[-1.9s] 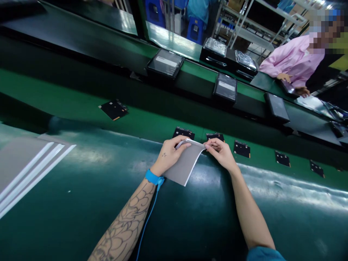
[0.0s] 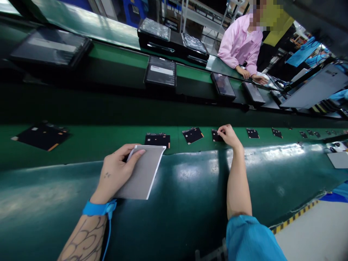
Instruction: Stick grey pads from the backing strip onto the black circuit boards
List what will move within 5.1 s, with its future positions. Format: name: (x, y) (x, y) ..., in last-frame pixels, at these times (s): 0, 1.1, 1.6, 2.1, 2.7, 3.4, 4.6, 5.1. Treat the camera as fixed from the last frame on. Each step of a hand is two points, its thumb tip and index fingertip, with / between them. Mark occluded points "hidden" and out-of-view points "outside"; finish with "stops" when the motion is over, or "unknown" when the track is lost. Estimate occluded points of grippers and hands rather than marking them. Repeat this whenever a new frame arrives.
grey pad backing sheet: (141, 172) (142, 173) (142, 173) (143, 172) (142, 173) (142, 173) (151, 172) (170, 170)
black circuit board: (192, 135) (192, 135) (192, 135) (192, 135) (192, 135) (206, 135) (200, 129) (200, 129)
left hand: (143, 150)/(141, 149) (144, 149)/(147, 148) (144, 149)/(147, 148) (143, 149)/(146, 148) (144, 150)/(144, 149) (145, 150)/(143, 149) (151, 151)/(150, 150) (172, 149)/(173, 148)
right hand: (219, 131)/(219, 132) (162, 147)/(164, 148) (162, 146)/(165, 148) (198, 128)/(200, 128) (209, 128)/(212, 126) (212, 132)/(213, 133) (202, 136)/(200, 133) (188, 150)/(187, 150)

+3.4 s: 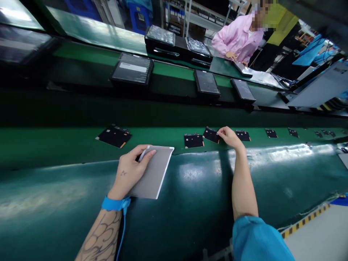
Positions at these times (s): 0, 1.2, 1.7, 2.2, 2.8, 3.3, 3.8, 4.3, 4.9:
grey pad backing sheet: (152, 172) (160, 171) (178, 170) stops
black circuit board: (212, 136) (205, 130) (205, 130) (205, 130) (213, 131) (215, 130) (220, 130) (228, 129) (202, 131)
left hand: (154, 151)/(152, 150) (160, 151)/(159, 150) (179, 150)/(180, 149) stops
right hand: (218, 132)/(219, 134) (208, 137)/(206, 134) (195, 150)/(193, 151) (196, 150)/(194, 151) (218, 125)/(216, 128) (217, 126)/(218, 128) (218, 132)/(224, 123) (226, 132)/(231, 126) (201, 137)/(203, 127)

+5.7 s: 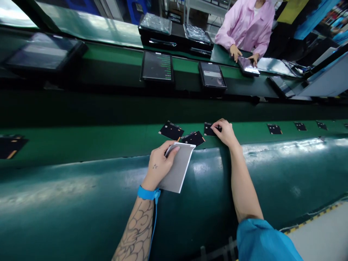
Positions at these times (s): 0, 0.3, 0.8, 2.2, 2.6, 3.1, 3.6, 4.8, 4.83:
grey pad backing sheet: (176, 167) (177, 168) (176, 168) (173, 163) (165, 156) (151, 154) (151, 158) (160, 160) (160, 159)
black circuit board: (212, 129) (213, 129) (217, 130) (224, 129) stops
black circuit board: (192, 139) (192, 139) (192, 139) (192, 139) (212, 141) (181, 128) (155, 124) (163, 125) (165, 125)
black circuit board: (171, 131) (171, 131) (171, 131) (170, 127) (135, 125) stops
left hand: (177, 147)/(179, 145) (177, 147)/(179, 145) (177, 147)/(178, 145) (171, 143)/(172, 142) (158, 139)/(157, 136) (140, 137)/(139, 136) (144, 139)/(145, 138) (157, 141)/(158, 139) (157, 141)/(158, 139)
right hand: (213, 127)/(212, 128) (214, 126)/(214, 128) (219, 126)/(218, 127) (182, 133)/(180, 120) (209, 140)/(220, 126) (182, 129)/(197, 120) (172, 125)/(182, 117) (192, 126)/(193, 121) (194, 125)/(195, 118)

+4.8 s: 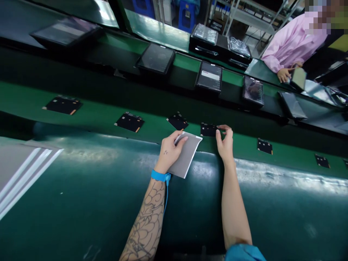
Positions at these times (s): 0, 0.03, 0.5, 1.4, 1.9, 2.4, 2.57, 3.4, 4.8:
grey pad backing sheet: (184, 154) (184, 154) (183, 153) (187, 154) (189, 155) stops
black circuit board: (210, 130) (210, 130) (228, 138) stops
left hand: (186, 137)/(186, 136) (186, 137)/(186, 136) (184, 136)/(184, 134) (189, 138)/(188, 135) (191, 139)/(191, 137) (194, 140)/(194, 139) (194, 140)/(194, 138) (191, 139)/(190, 137) (193, 139)/(191, 138)
right hand: (217, 132)/(218, 128) (218, 132)/(220, 125) (223, 135)/(225, 128) (225, 136)/(225, 138) (232, 135)/(236, 135) (205, 140)/(204, 140) (205, 140)/(204, 141) (233, 136)/(232, 137) (246, 137)/(245, 139)

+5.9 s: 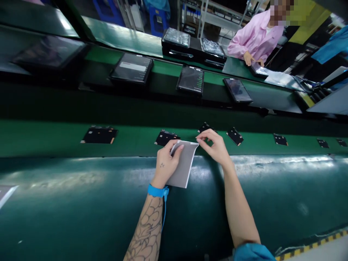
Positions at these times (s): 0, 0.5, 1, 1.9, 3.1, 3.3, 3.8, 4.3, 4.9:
right hand: (200, 140)/(198, 140) (192, 143)/(192, 145) (223, 128)/(223, 129) (228, 128)/(227, 127) (200, 137)/(200, 138) (230, 125)/(228, 126) (235, 130)/(234, 131) (246, 126)/(246, 125) (189, 143)/(188, 143)

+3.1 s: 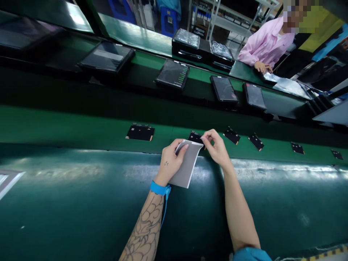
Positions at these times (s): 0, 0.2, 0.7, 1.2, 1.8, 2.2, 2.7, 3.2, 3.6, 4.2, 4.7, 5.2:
right hand: (204, 137)/(204, 139) (234, 128)/(232, 128) (238, 134)/(237, 134) (250, 130)/(250, 129) (192, 143)/(191, 143) (195, 140)/(194, 143) (229, 138)/(228, 140) (227, 139)/(229, 140) (206, 138)/(205, 138) (190, 142)/(189, 143) (204, 135)/(203, 136) (241, 141)/(241, 142)

